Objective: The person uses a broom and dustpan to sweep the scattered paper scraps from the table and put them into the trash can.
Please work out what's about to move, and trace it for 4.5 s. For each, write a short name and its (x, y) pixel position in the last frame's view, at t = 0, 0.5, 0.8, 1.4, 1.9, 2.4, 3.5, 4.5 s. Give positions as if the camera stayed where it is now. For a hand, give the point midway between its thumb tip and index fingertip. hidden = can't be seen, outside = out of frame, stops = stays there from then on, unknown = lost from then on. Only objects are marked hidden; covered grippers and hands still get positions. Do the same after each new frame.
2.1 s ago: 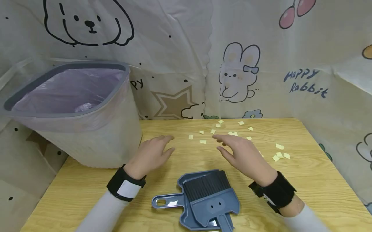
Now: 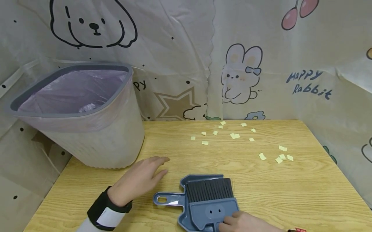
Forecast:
blue hand brush: (213, 206) (212, 203) (211, 199) (233, 178) (270, 153) (291, 146) (311, 134) (321, 140)
left hand: (166, 164) (165, 164) (165, 164) (165, 166) (171, 185) (172, 200) stops
right hand: outside (211, 231) (209, 224) (230, 178) (269, 139) (299, 129) (322, 124) (315, 130)

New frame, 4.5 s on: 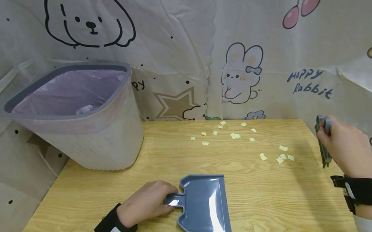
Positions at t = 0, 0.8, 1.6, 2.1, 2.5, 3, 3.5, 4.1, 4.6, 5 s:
blue hand brush: (323, 140) (299, 150) (275, 162) (272, 167) (270, 172) (285, 160) (291, 156) (268, 163) (258, 174) (252, 186)
yellow paper scrap: (263, 157) (263, 157) (260, 159) (256, 163) (249, 169) (247, 171) (247, 171) (247, 171) (243, 175) (232, 185)
yellow paper scrap: (291, 157) (291, 157) (269, 166) (265, 171) (260, 177) (256, 179) (256, 179) (256, 179) (253, 182) (243, 194)
yellow paper scrap: (283, 148) (283, 148) (262, 155) (258, 158) (252, 164) (249, 165) (249, 165) (249, 165) (245, 170) (235, 181)
yellow paper scrap: (283, 157) (283, 157) (270, 162) (262, 164) (257, 170) (254, 171) (254, 171) (254, 171) (250, 176) (240, 188)
right hand: (316, 130) (290, 142) (265, 154) (261, 157) (259, 161) (275, 149) (282, 145) (258, 155) (246, 166) (241, 175)

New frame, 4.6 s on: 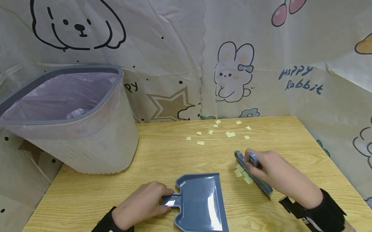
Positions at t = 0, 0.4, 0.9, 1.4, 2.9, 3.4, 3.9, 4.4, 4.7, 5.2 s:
blue hand brush: (252, 171) (247, 183) (262, 170) (269, 169) (229, 191) (224, 193) (221, 191) (255, 177) (247, 183) (227, 193)
yellow paper scrap: (238, 173) (227, 183) (224, 186) (224, 186) (218, 188) (214, 190) (191, 199) stops
yellow paper scrap: (248, 180) (238, 192) (234, 195) (234, 195) (226, 198) (221, 202) (207, 208) stops
yellow paper scrap: (240, 168) (230, 179) (224, 184) (224, 184) (224, 184) (224, 184) (224, 184) (224, 184) (224, 184) hidden
yellow paper scrap: (245, 174) (236, 186) (229, 197) stops
right hand: (241, 164) (236, 173) (253, 158) (260, 156) (215, 180) (209, 183) (215, 177) (244, 161) (232, 168) (213, 180)

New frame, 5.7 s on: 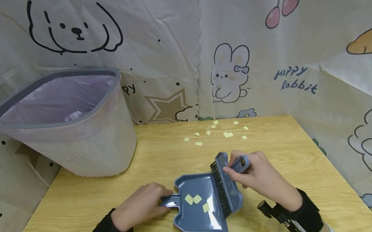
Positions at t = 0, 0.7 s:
blue hand brush: (228, 182) (240, 182)

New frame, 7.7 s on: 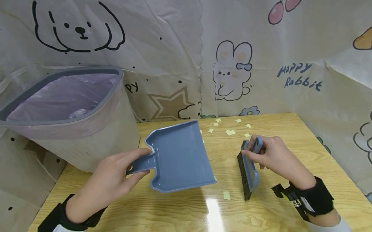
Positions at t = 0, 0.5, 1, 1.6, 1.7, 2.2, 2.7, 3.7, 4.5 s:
blue hand brush: (249, 168) (249, 167) (247, 170) (251, 176) (250, 177) (237, 181) (217, 179) (232, 168) (220, 175)
blue dustpan: (179, 158) (175, 170) (180, 181) (180, 183) (180, 183) (181, 185) (184, 184) (178, 179) (172, 185)
yellow paper scrap: (212, 180) (212, 180) (212, 180) (212, 180) (212, 180) (212, 180) (208, 180) (179, 175) (174, 182)
yellow paper scrap: (227, 195) (227, 195) (227, 195) (227, 195) (227, 195) (227, 195) (212, 196) hidden (205, 196)
left hand: (148, 161) (152, 172) (159, 179) (160, 179) (159, 179) (159, 181) (162, 181) (156, 176) (150, 180)
right hand: (239, 153) (238, 152) (236, 158) (238, 165) (235, 166) (221, 170) (204, 168) (222, 158) (207, 164)

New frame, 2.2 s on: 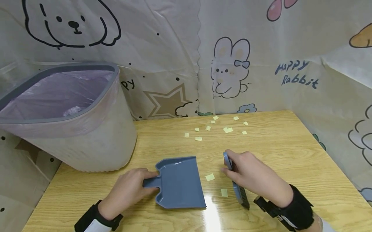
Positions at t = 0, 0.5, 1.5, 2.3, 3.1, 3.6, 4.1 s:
blue hand brush: (235, 179) (215, 177) (231, 166) (218, 173) (208, 158) (210, 160) (217, 150)
blue dustpan: (179, 183) (182, 183) (176, 177) (170, 183) (171, 182) stops
yellow paper scrap: (210, 177) (206, 178) (177, 174) (171, 180) stops
yellow paper scrap: (224, 193) (210, 194) hidden (203, 194) (161, 191) stops
left hand: (157, 180) (160, 179) (154, 175) (147, 179) stops
right hand: (220, 168) (202, 166) (220, 156) (205, 162) (204, 150) (205, 151) (210, 141)

